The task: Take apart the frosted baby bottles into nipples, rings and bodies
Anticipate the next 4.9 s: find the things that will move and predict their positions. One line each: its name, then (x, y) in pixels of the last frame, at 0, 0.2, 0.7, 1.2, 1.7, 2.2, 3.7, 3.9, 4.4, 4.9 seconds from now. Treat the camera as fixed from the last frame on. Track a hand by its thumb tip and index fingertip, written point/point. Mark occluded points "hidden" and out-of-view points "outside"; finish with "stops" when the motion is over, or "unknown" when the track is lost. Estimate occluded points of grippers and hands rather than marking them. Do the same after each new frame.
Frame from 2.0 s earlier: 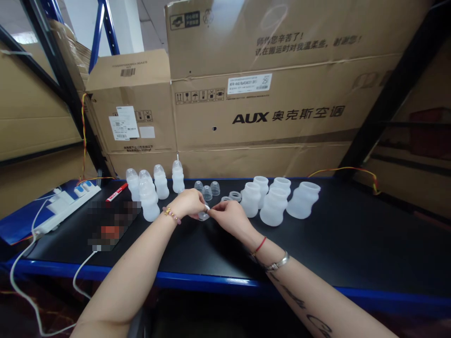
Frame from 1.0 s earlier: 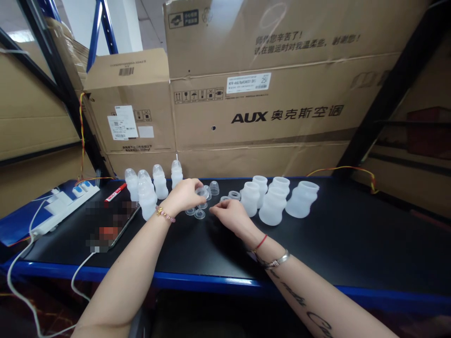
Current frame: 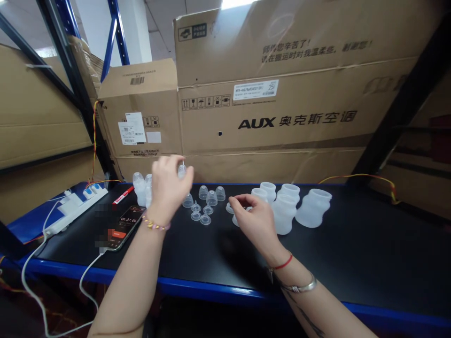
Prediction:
frosted bottle body: (157, 213) (157, 214) (167, 208) (224, 220) (230, 221) (227, 212) (234, 213) (233, 214) (233, 221) (230, 222)
clear dome cap: (154, 186) (155, 185) (157, 184) (208, 188) (212, 190) (215, 190) hidden hidden hidden (183, 204)
left hand: (189, 171)/(185, 164) (170, 179)/(158, 170) (166, 186)/(162, 179) (225, 191)/(216, 184) (230, 183)/(216, 190) (233, 192)/(226, 184) (191, 208)/(186, 198) (195, 206)/(188, 196) (232, 196)/(231, 193) (239, 202)/(222, 196)
right hand: (231, 197)/(230, 204) (232, 198)/(231, 204) (227, 198)/(228, 203) (210, 216)/(212, 204) (215, 220)/(219, 215) (220, 216)/(222, 212) (222, 211)/(228, 209) (221, 211)/(228, 210) (217, 215)/(222, 212) (217, 216)/(217, 212)

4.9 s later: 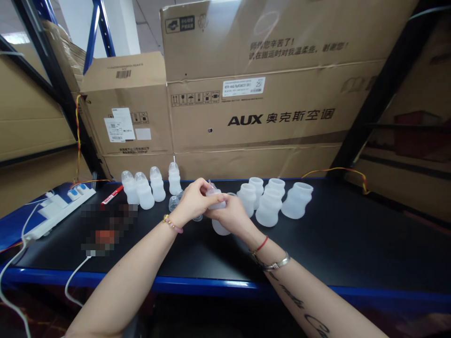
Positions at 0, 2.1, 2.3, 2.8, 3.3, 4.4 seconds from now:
frosted bottle body: (221, 217) (212, 212) (212, 212) (209, 209) (211, 212) (217, 213)
left hand: (229, 197)/(212, 192) (225, 198)/(213, 189) (225, 198)/(216, 187) (220, 201)/(213, 187) (226, 195)/(212, 191) (224, 189)/(210, 189)
right hand: (207, 212)/(207, 208) (203, 208)/(208, 205) (205, 207)/(209, 203) (203, 207)/(206, 203) (202, 208)/(210, 210) (222, 194)/(227, 196)

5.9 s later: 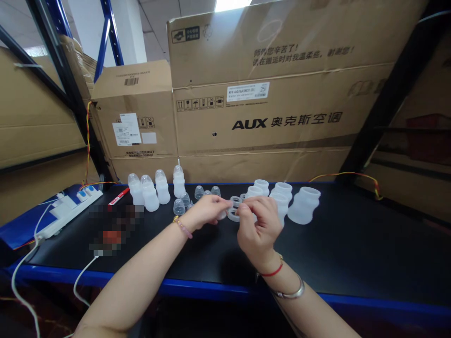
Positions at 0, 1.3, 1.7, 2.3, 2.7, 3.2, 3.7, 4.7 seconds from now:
clear silicone nipple: hidden (216, 202) (214, 203) (212, 201) (208, 201) (207, 201) (201, 200) (184, 219)
translucent screw ring: (222, 212) (218, 206) (216, 206) (214, 204) (210, 201) (209, 203) (204, 201) hidden
left hand: (236, 205)/(231, 210) (222, 198)/(224, 194) (222, 202)/(221, 198) (216, 207)/(219, 203) (209, 203)/(212, 198) (214, 210)/(218, 204) (213, 202)/(218, 196) (189, 214)/(193, 208)
right hand: (243, 204)/(238, 217) (219, 196)/(226, 204) (217, 198)/(225, 206) (210, 202)/(218, 212) (213, 196)/(217, 208) (213, 198)/(218, 205) (217, 197)/(222, 202) (214, 206)/(219, 214)

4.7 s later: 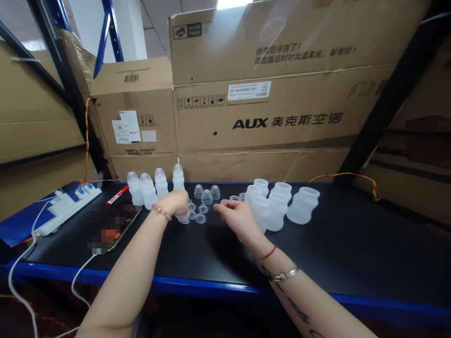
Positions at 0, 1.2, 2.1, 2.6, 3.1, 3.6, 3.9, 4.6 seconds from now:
frosted bottle body: (178, 182) (178, 182) (178, 182) (178, 182) (180, 184) (180, 177) (213, 204) (223, 209)
clear dome cap: (178, 169) (178, 169) (178, 169) (178, 169) (178, 170) (177, 160) (206, 174) (210, 178)
translucent screw ring: hidden (207, 214) (214, 204) (221, 221) (221, 221) (221, 221) hidden hidden
left hand: (188, 213)/(193, 207) (218, 213)/(222, 211) (220, 214)/(217, 202) (212, 205)/(216, 199) (186, 172)/(177, 158) (183, 165)/(178, 151) (216, 181)/(210, 168) (222, 182)/(212, 176)
right hand: (214, 205)/(219, 213) (210, 201)/(219, 211) (222, 199)/(218, 204) (217, 199)/(213, 204) (216, 203)/(213, 207) (212, 202)/(214, 202) (201, 208)/(215, 188) (206, 207)/(209, 206)

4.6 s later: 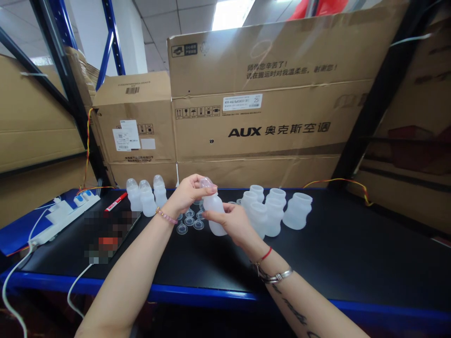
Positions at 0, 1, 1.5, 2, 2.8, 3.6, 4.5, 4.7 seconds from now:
frosted bottle body: (216, 214) (217, 216) (218, 215) (218, 216) (217, 219) (216, 221) stops
clear dome cap: (206, 185) (166, 167) (162, 214) (167, 214) hidden hidden hidden hidden
left hand: (218, 189)/(209, 183) (177, 164)/(172, 161) (175, 212)/(169, 207) (180, 209)/(174, 205) (224, 193)/(218, 199) (216, 196)/(220, 190) (217, 203)/(218, 199) (222, 201)/(214, 202)

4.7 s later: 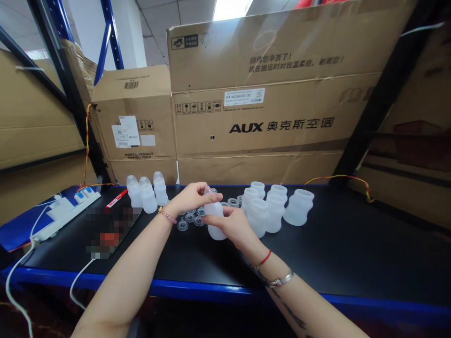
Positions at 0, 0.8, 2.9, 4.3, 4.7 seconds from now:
frosted bottle body: (216, 220) (217, 215) (281, 232) (288, 230) (288, 230)
clear silicone nipple: (209, 190) (210, 186) hidden (188, 217) (188, 217)
translucent screw ring: (212, 196) (212, 192) (217, 220) (214, 218) (214, 218)
left hand: (223, 197)/(214, 198) (222, 195)/(217, 189) (221, 213)/(217, 201) (172, 169)/(167, 160) (151, 185)/(150, 180)
right hand: (202, 218)/(206, 216) (205, 213)/(208, 212) (263, 224)/(278, 221) (285, 240)/(295, 240) (198, 238)/(206, 243)

